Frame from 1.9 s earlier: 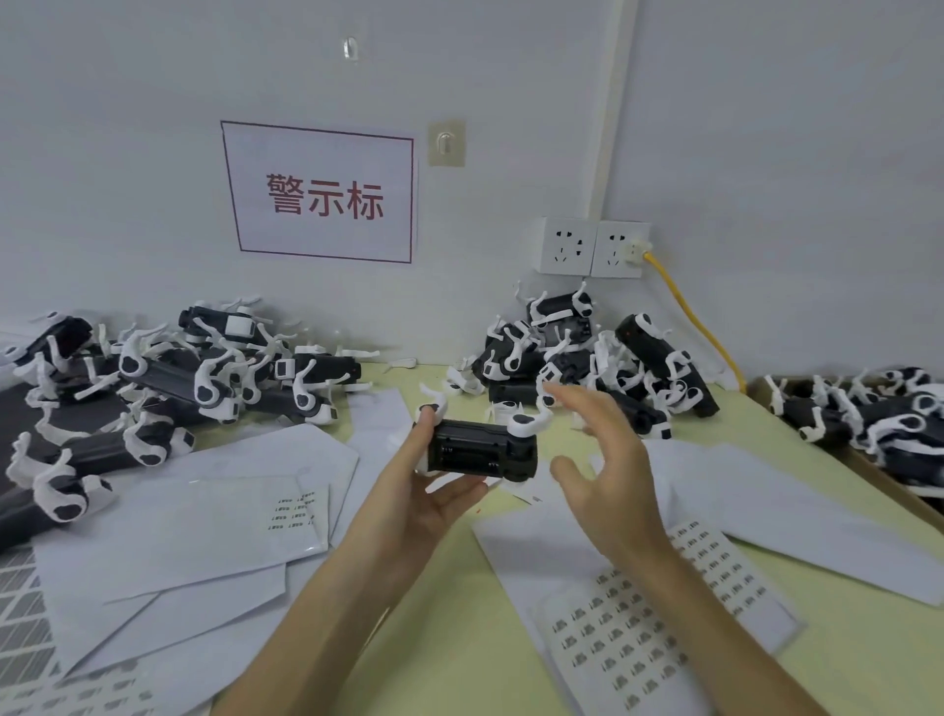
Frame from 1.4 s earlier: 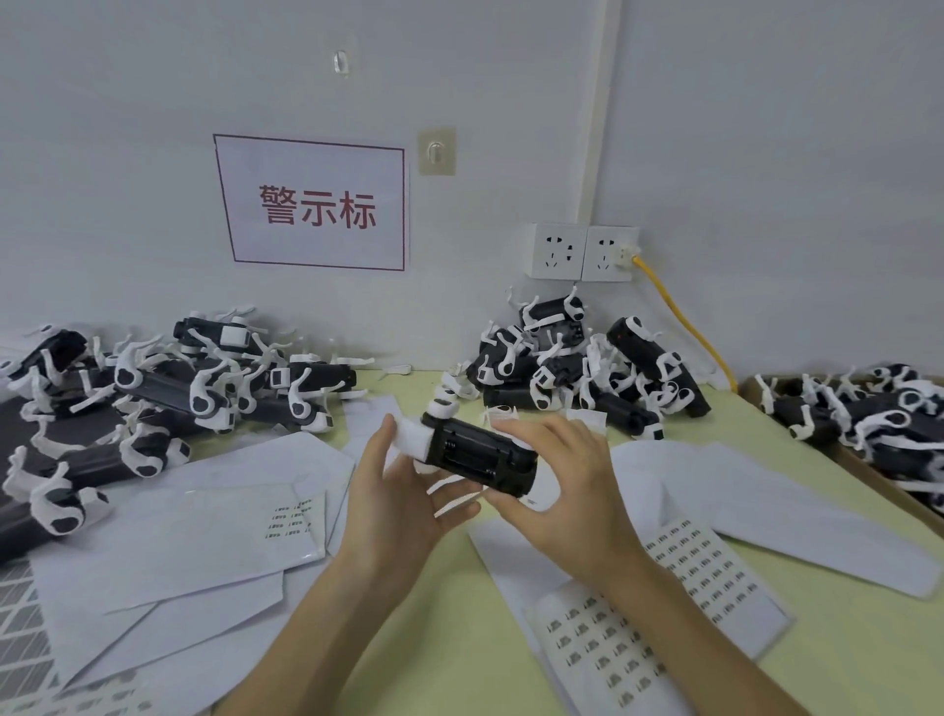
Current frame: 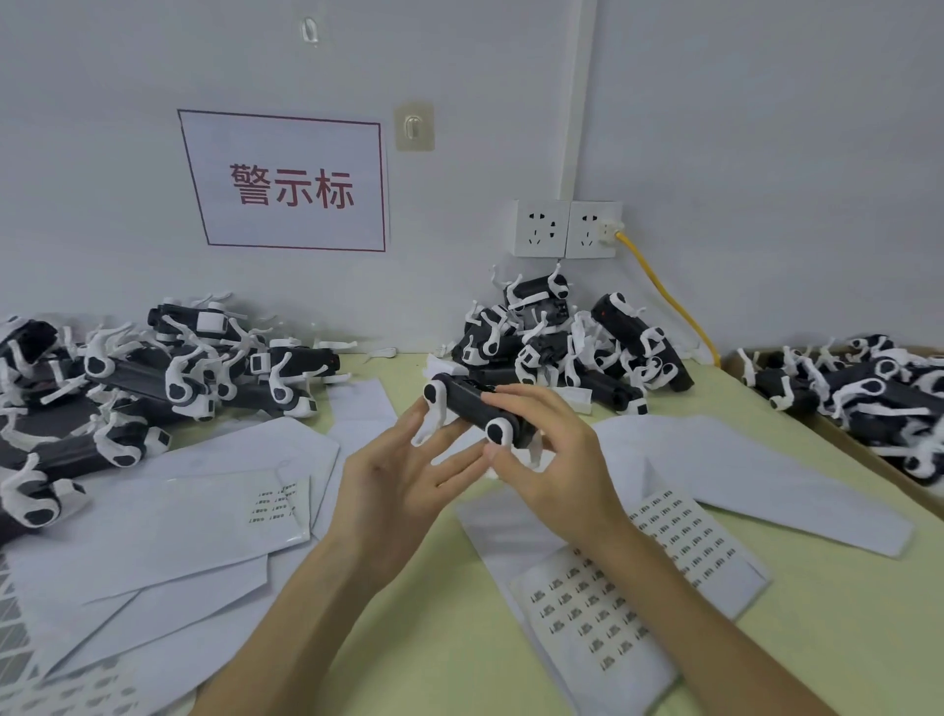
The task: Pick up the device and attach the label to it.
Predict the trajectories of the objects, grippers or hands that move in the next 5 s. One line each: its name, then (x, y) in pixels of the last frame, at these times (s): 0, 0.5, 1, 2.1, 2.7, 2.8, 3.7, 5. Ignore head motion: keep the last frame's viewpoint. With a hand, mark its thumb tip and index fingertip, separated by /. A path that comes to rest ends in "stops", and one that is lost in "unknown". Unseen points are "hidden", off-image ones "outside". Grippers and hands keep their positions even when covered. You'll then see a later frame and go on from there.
black and white toy robot dog: (478, 409) (516, 416) (498, 410) stops
white sheet of small labels: (637, 585) (637, 591) (591, 540) (590, 527) (583, 530) (582, 531) (568, 543) (555, 545)
small printed label sticker: hidden hidden hidden hidden hidden hidden (487, 482) (483, 452)
left hand: (436, 412)/(461, 392) (562, 586)/(533, 585) (488, 495)/(488, 479) (470, 473)/(482, 447) (466, 471)/(480, 448) (464, 474)/(478, 451) (473, 466)/(476, 449) (470, 449)/(474, 454)
right hand: (490, 439)/(487, 394) (509, 444)/(515, 404) (509, 445)/(492, 435) (478, 486)/(492, 473) (476, 488)/(495, 481) (474, 488)/(490, 481) (485, 491)/(486, 481) (486, 453)/(484, 449)

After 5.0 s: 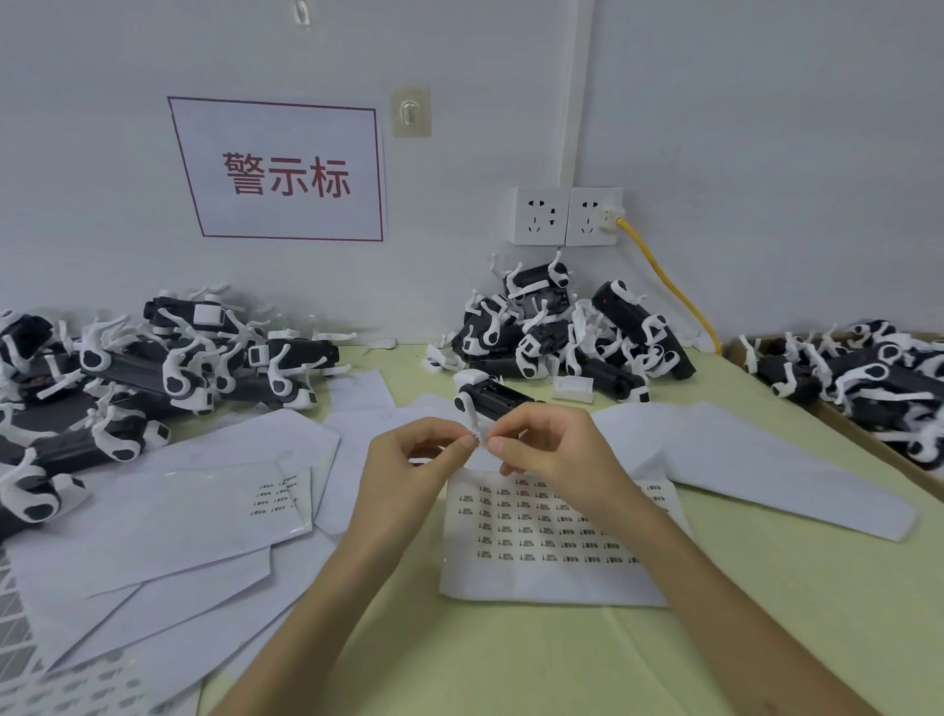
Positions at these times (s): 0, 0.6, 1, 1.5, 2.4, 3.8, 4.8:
black and white toy robot dog: (497, 399) (497, 399) (502, 404) (492, 382) (490, 433) (475, 430) (477, 433)
small printed label sticker: (485, 441) hidden hidden hidden hidden (505, 407) (504, 410)
left hand: (472, 438)/(476, 443) (446, 439)/(462, 425) (445, 443)/(463, 440) (454, 432)/(426, 377) (483, 429)/(512, 445) (493, 453)/(485, 418) (499, 453)/(486, 415)
right hand: (488, 442)/(486, 438) (509, 412)/(512, 412) (501, 449)/(550, 371) (510, 425)/(556, 337) (539, 388)/(522, 358) (506, 408)/(499, 422) (507, 408)/(498, 420)

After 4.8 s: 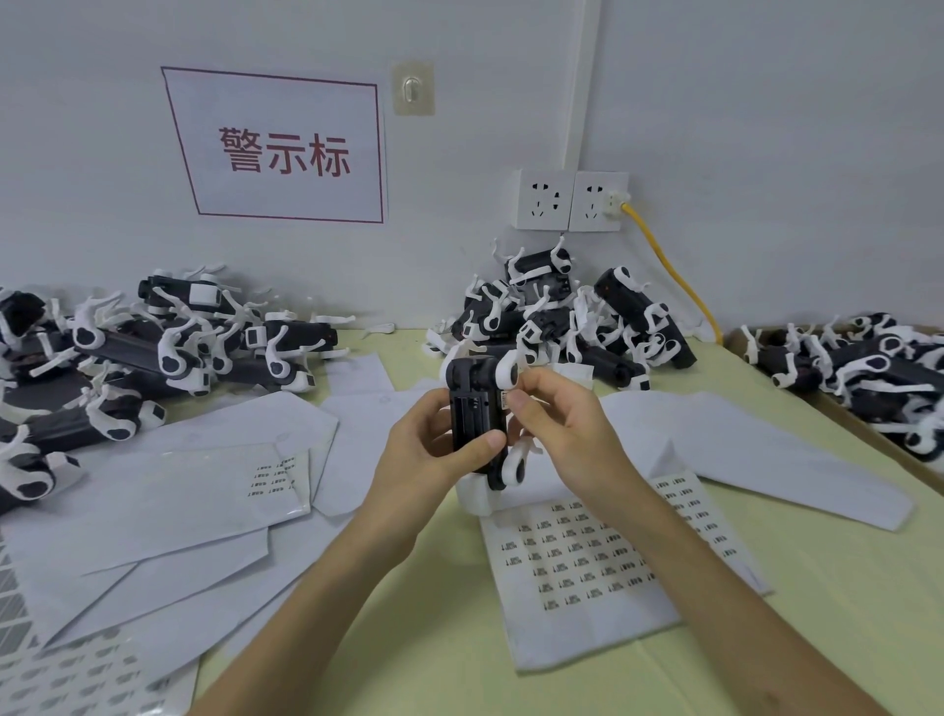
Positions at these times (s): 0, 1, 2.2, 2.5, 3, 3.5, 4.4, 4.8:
black and white toy robot dog: (478, 416) (468, 417) (474, 439) (469, 441) (483, 441) (476, 444) (942, 291) hidden
small printed label sticker: (506, 394) (478, 389) (480, 412) (484, 414) (490, 417) (497, 426) hidden hidden
left hand: (500, 437)/(487, 399) (461, 422)/(494, 410) (492, 418)/(499, 431) (478, 406)/(494, 439) (480, 427)/(506, 436) (456, 389)/(481, 429) (417, 399)/(447, 406) (426, 407)/(453, 411)
right hand: (508, 392)/(500, 404) (562, 359)/(553, 368) (530, 376)/(536, 416) (523, 383)/(532, 424) (532, 376)/(539, 415) (527, 406)/(485, 378) (774, 330)/(741, 318) (628, 339)/(614, 331)

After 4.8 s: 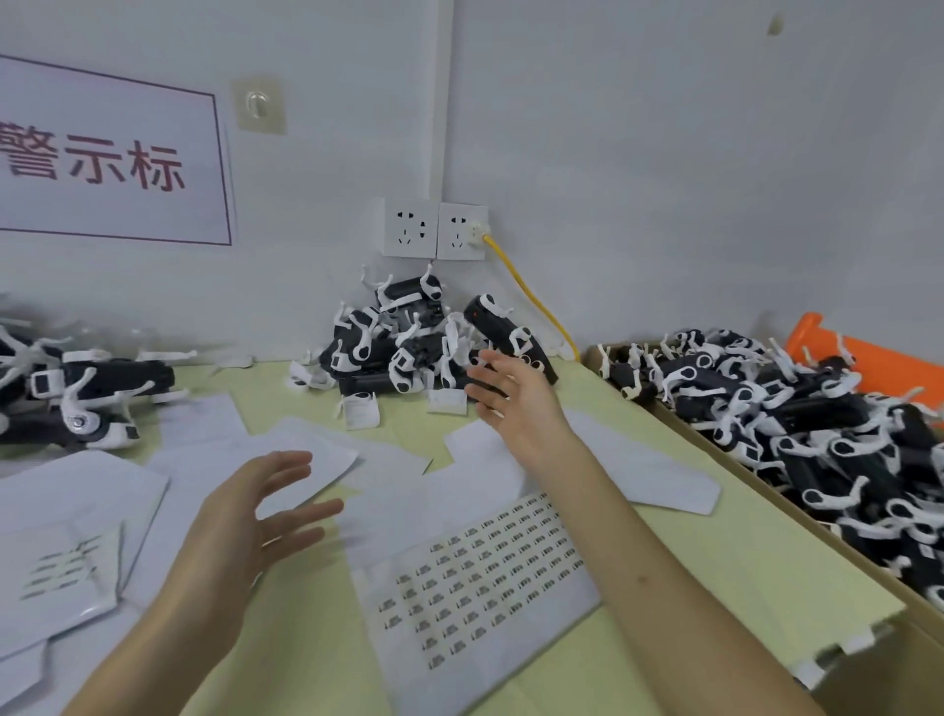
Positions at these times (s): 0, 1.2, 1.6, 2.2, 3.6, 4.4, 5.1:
black and white toy robot dog: (112, 379) (112, 379) hidden hidden (278, 425) (310, 420) (289, 423)

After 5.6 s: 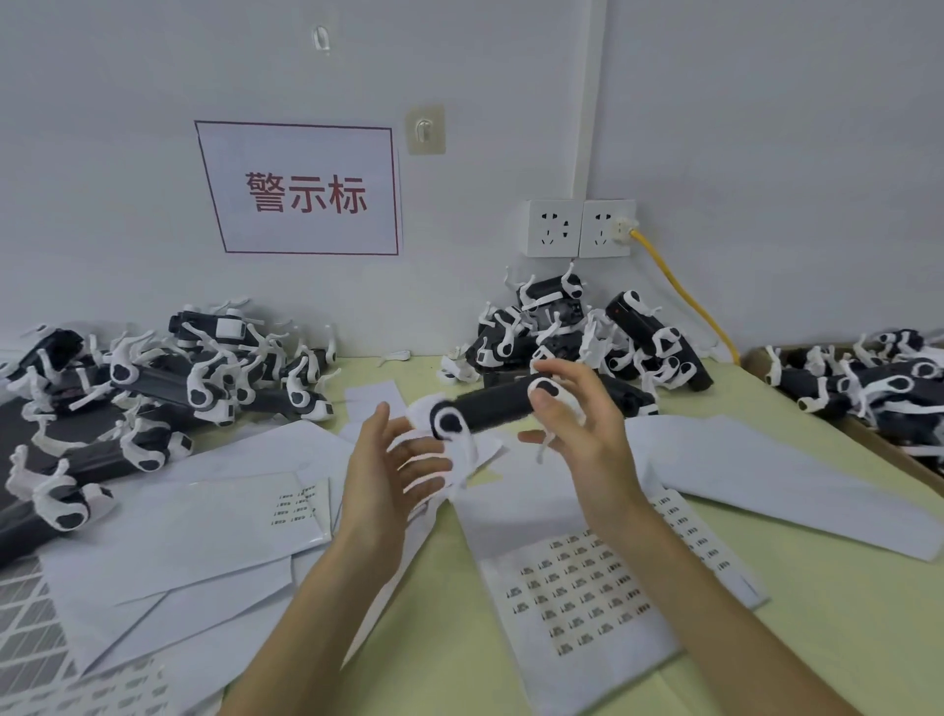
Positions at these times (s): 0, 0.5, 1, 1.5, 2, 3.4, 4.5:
black and white toy robot dog: (494, 406) (434, 439) (412, 438) (434, 457) (439, 458) (429, 453) (425, 452)
white sheet of small labels: (617, 585) (617, 585) (610, 589) (575, 499) (561, 491) (537, 499) (534, 492)
left hand: (393, 404)/(434, 427) (454, 421)/(467, 433) (448, 421)/(447, 434) (485, 442)/(470, 435) (488, 471)/(477, 447) (479, 456)/(471, 450) (470, 446)/(462, 450)
right hand: (534, 395)/(532, 370) (527, 395)/(507, 385) (526, 570)/(497, 545) (539, 433)/(523, 443) (492, 471)/(489, 444) (489, 466)/(486, 451) (489, 457)/(487, 447)

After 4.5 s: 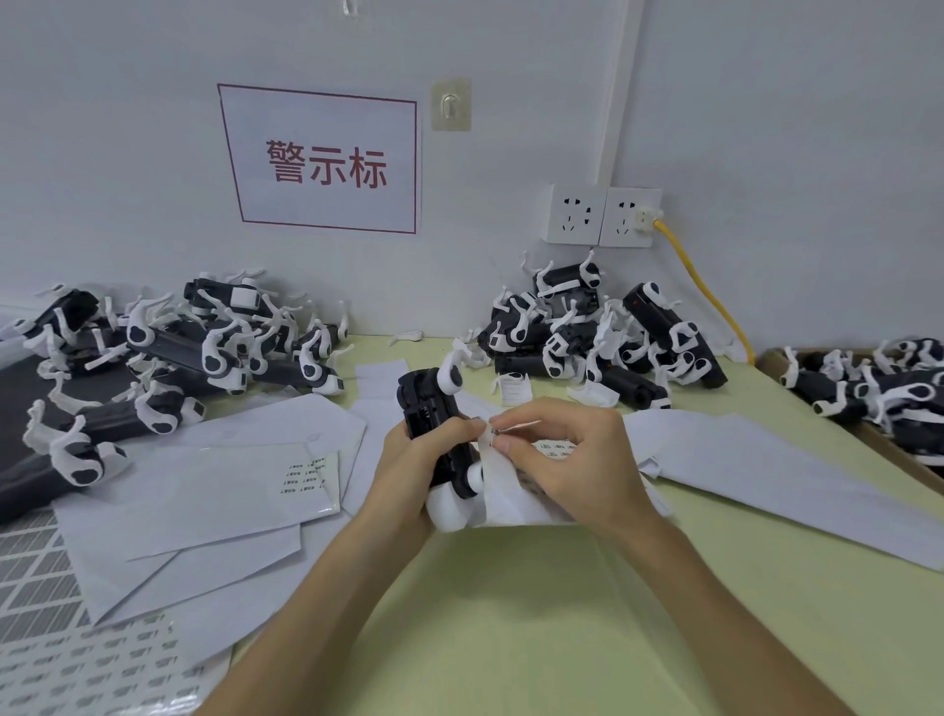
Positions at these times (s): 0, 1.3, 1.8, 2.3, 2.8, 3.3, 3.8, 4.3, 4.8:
black and white toy robot dog: (438, 430) (416, 414) (447, 426) (451, 430) (448, 428) (449, 434) (459, 447) stops
white sheet of small labels: (546, 475) (547, 468) (562, 495) (568, 514) stops
small printed label sticker: (491, 430) (517, 415) (519, 416) (520, 410) (520, 402) (520, 406) (493, 418) stops
left hand: (484, 426)/(475, 430) (457, 412)/(450, 402) (494, 430)/(497, 418) (499, 437)/(491, 429) (497, 438)/(482, 426) (423, 355)/(488, 405) (427, 375)/(497, 413) (428, 378)/(501, 407) (427, 374)/(498, 400)
right hand: (502, 438)/(501, 428) (525, 411)/(532, 405) (523, 415)/(529, 401) (520, 408)/(533, 384) (520, 407)/(521, 411) (525, 401)/(520, 410) (492, 419)/(491, 433) stops

